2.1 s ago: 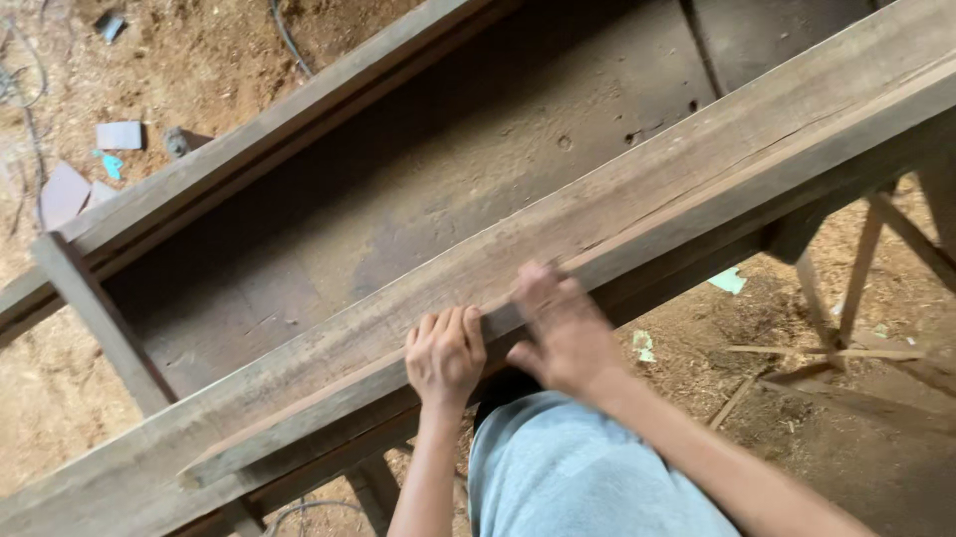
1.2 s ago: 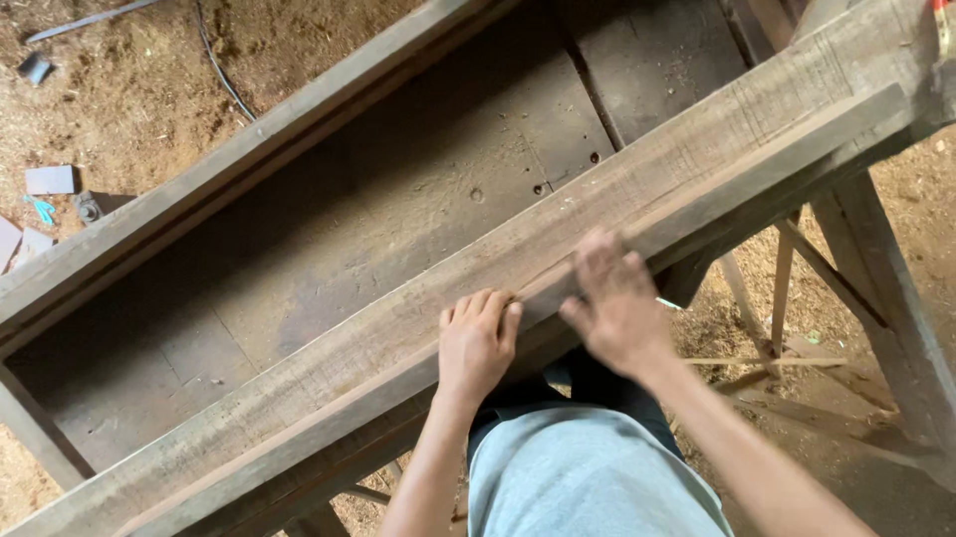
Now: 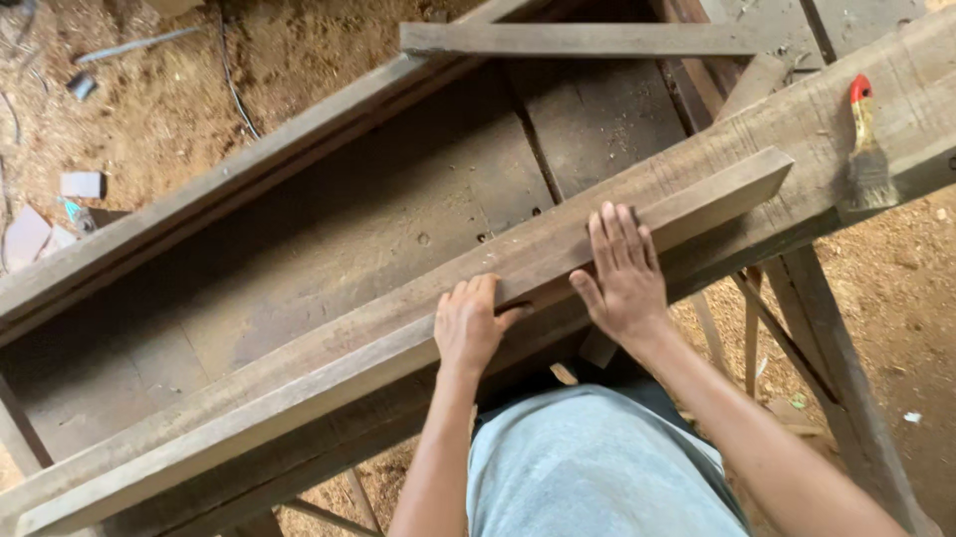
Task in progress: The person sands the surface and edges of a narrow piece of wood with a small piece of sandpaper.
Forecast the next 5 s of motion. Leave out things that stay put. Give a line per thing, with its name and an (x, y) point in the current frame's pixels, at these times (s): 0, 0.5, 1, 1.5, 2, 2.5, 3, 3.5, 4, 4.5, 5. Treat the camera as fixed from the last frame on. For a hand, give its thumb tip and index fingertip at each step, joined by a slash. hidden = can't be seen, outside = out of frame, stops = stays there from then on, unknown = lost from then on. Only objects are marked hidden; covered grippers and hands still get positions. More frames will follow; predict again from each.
narrow wooden piece with mortise slots: (418, 340) (400, 360) (398, 374) (399, 368) (427, 357) (414, 359) (400, 360) (413, 377) (418, 374) (415, 378) (445, 363)
small dark piece of sandpaper: (618, 225) (579, 260) (617, 242) (707, 196) (744, 167) (732, 173) (744, 165) (720, 188) (723, 178) (705, 192) (686, 206)
left hand: (521, 310)/(494, 282) (523, 327)/(503, 295) (528, 337)/(518, 298) (621, 286)/(577, 235) (651, 267)/(642, 234) (653, 266)/(641, 231) (635, 251)/(638, 211) (673, 278)/(650, 219) (675, 278)/(648, 218) (675, 279)/(649, 212) (683, 289)/(652, 211)
right hand: (566, 275)/(589, 212) (559, 306)/(572, 241) (580, 270)/(591, 222) (678, 229)/(688, 168) (698, 250)/(709, 174) (723, 247)/(715, 170) (725, 232)/(710, 162) (709, 243)/(692, 185) (706, 234)/(697, 173) (705, 226)/(698, 163) (688, 252)/(688, 187)

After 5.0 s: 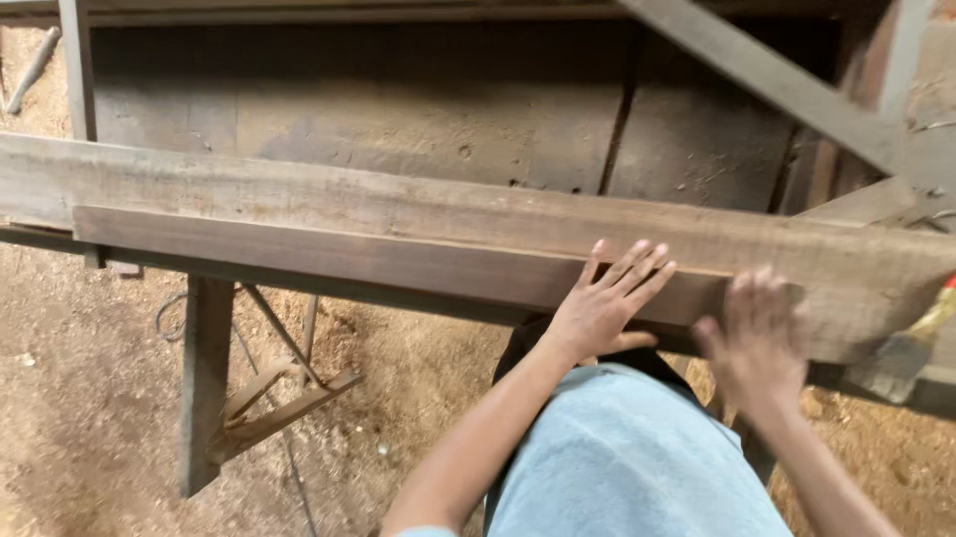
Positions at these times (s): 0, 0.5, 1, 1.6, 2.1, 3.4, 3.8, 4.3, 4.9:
narrow wooden piece with mortise slots: (411, 265) (394, 263) (386, 262) (383, 261) (390, 261) (402, 235) (408, 235) (398, 231) (400, 237)
small dark piece of sandpaper: (708, 276) (676, 276) (671, 281) (676, 282) (713, 275) (663, 260) (616, 259) (585, 248) (576, 252)
left hand: (654, 345)/(675, 260) (607, 327)/(632, 249) (610, 319)/(633, 248) (611, 317)/(631, 246) (599, 320)/(620, 249) (537, 303)/(543, 225) (548, 296)/(572, 230) (541, 293)/(544, 226) (542, 282)/(541, 229)
right hand: (683, 318)/(729, 262) (644, 287)/(688, 242) (634, 288)/(658, 240) (677, 256)/(686, 259) (690, 263)/(687, 282) (646, 260)/(642, 258) (605, 259)/(613, 258) (572, 250)/(594, 221) (553, 293)/(580, 227)

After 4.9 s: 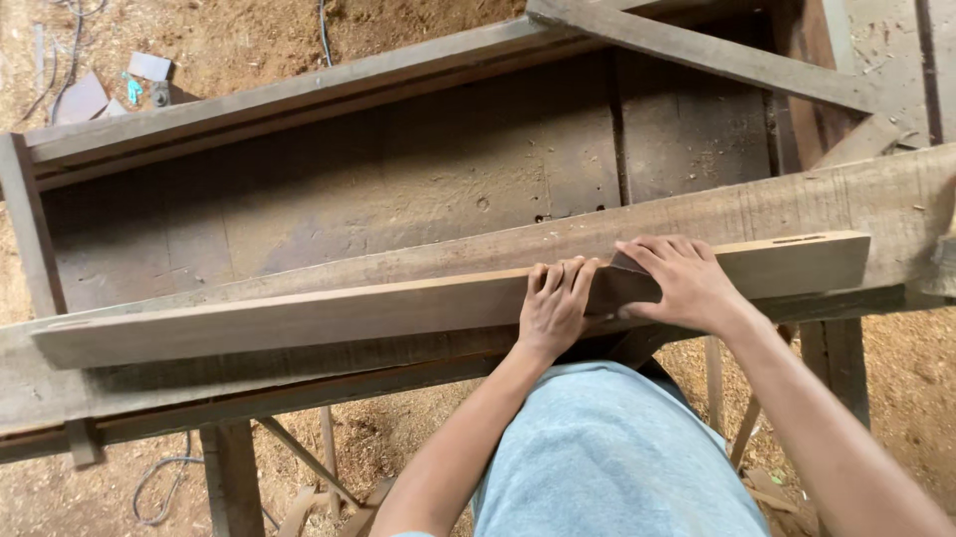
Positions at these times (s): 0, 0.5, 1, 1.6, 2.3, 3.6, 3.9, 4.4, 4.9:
narrow wooden piece with mortise slots: (453, 304) (450, 327) (437, 311) (443, 292) (436, 301) (477, 312) (467, 313) stops
small dark piece of sandpaper: (627, 264) (642, 300) (640, 269) (601, 252) (661, 261) (803, 272) hidden hidden hidden
left hand: (606, 303)/(596, 251) (594, 345)/(576, 287) (566, 312)/(551, 279) (577, 286)/(548, 257) (574, 308)/(549, 277) (720, 297)/(722, 254) (716, 300)/(720, 255) (732, 300)/(722, 254) (745, 298)/(741, 255)
right hand: (619, 310)/(621, 239) (645, 335)/(637, 281) (611, 299)/(640, 234) (608, 258)/(621, 204) (661, 271)/(695, 215) (829, 291)/(796, 258) (850, 269)/(810, 248) (820, 272)/(786, 259) (819, 281)/(805, 276)

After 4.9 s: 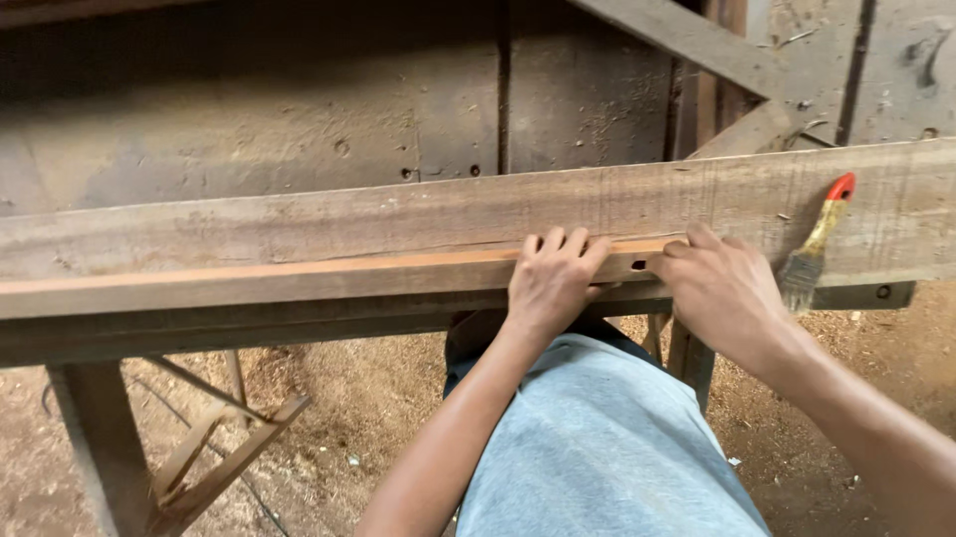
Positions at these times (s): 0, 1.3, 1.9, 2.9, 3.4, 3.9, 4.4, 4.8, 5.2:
narrow wooden piece with mortise slots: (299, 283) (300, 282) (309, 284) (290, 277) (318, 279) (322, 279) (351, 278) (339, 279) (337, 278)
small dark piece of sandpaper: hidden (648, 266) (710, 243) (657, 261) (662, 261) (650, 261) (661, 269) stops
left hand: (599, 286)/(601, 241) (609, 288)/(605, 244) (596, 289)/(599, 246) (626, 284)/(616, 223) (626, 265)/(640, 243) (599, 277)/(632, 251) (615, 281)/(639, 259) (614, 274)/(636, 259) (620, 268)/(637, 257)
right hand: (669, 279)/(661, 270) (668, 277)/(665, 267) (696, 256)/(685, 254) (675, 271)/(677, 240) (663, 265)/(663, 249) (667, 266)/(660, 253) (668, 271)/(666, 255) (668, 276)/(670, 261) (670, 269)/(669, 255)

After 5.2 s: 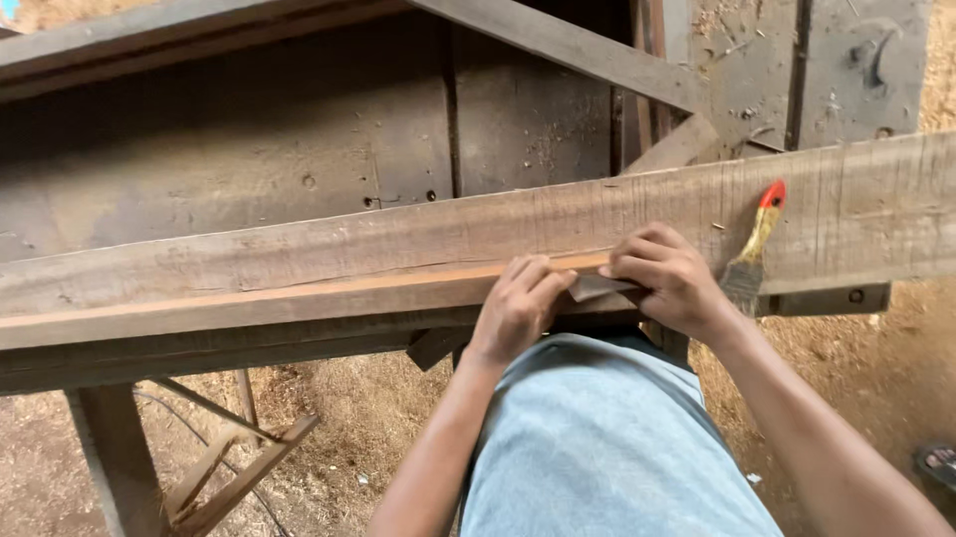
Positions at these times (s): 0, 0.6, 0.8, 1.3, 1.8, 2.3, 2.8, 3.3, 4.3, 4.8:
narrow wooden piece with mortise slots: (284, 306) (285, 305) (287, 298) (272, 298) (264, 307) (275, 304) (280, 304) (267, 302) (251, 300) (242, 302)
small dark piece of sandpaper: (599, 286) (598, 282) (589, 279) (589, 260) (601, 276) (610, 275) (613, 274) (591, 273) (576, 251) (502, 256)
left hand: (559, 284)/(573, 273) (561, 293)/(569, 277) (565, 288)/(571, 275) (583, 283)/(568, 263) (552, 266)/(544, 264) (560, 279)/(547, 266) (561, 279)/(550, 266) (559, 277)/(546, 261) (485, 293)/(483, 254) (461, 298)/(448, 263)
right hand: (612, 283)/(610, 270) (629, 278)/(613, 267) (615, 284)/(608, 265) (587, 330)/(599, 249) (582, 322)/(597, 250) (609, 321)/(605, 258) (596, 325)/(609, 258) (580, 321)/(584, 248) (508, 300)/(542, 225) (476, 304)/(505, 233)

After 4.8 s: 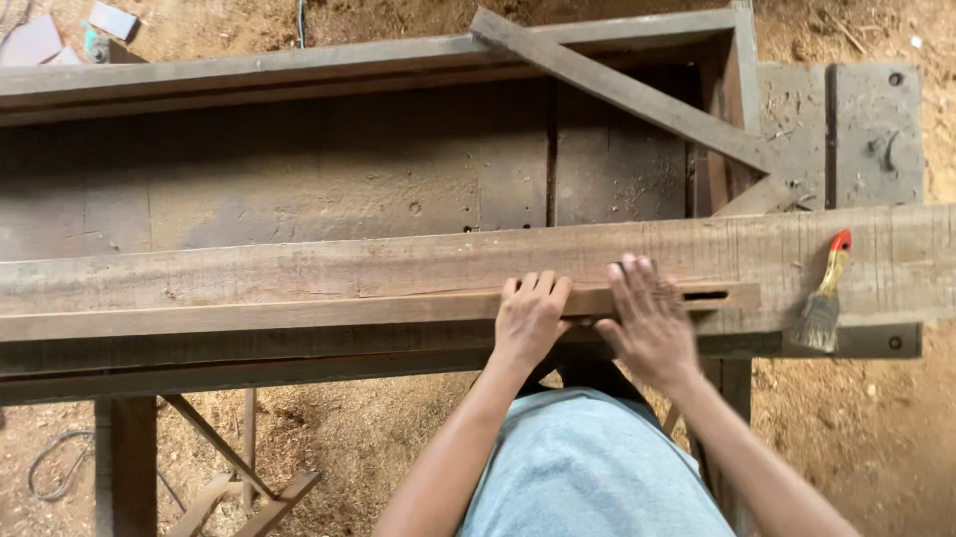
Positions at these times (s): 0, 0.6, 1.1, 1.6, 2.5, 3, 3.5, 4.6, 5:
narrow wooden piece with mortise slots: (358, 312) (358, 285) (356, 307) (364, 312) (371, 313) (379, 317) (372, 318) (373, 311) (381, 310)
small dark piece of sandpaper: (632, 277) (719, 250) (660, 281) (684, 283) (630, 284) (567, 285) (571, 292) (484, 285) (457, 284)
left hand: (570, 321)/(565, 286) (598, 295)/(556, 260) (578, 318)/(558, 285) (562, 327)/(555, 287) (691, 347)/(692, 299) (512, 319)/(504, 280) (508, 313)/(510, 290) (464, 302)/(445, 260) (385, 301)/(385, 282)
right hand: (607, 320)/(631, 258) (635, 271)/(686, 215) (634, 322)/(677, 257) (602, 337)/(646, 270) (624, 343)/(608, 289) (545, 343)/(569, 271) (541, 324)/(573, 270) (478, 356)/(495, 273) (438, 362)/(455, 274)

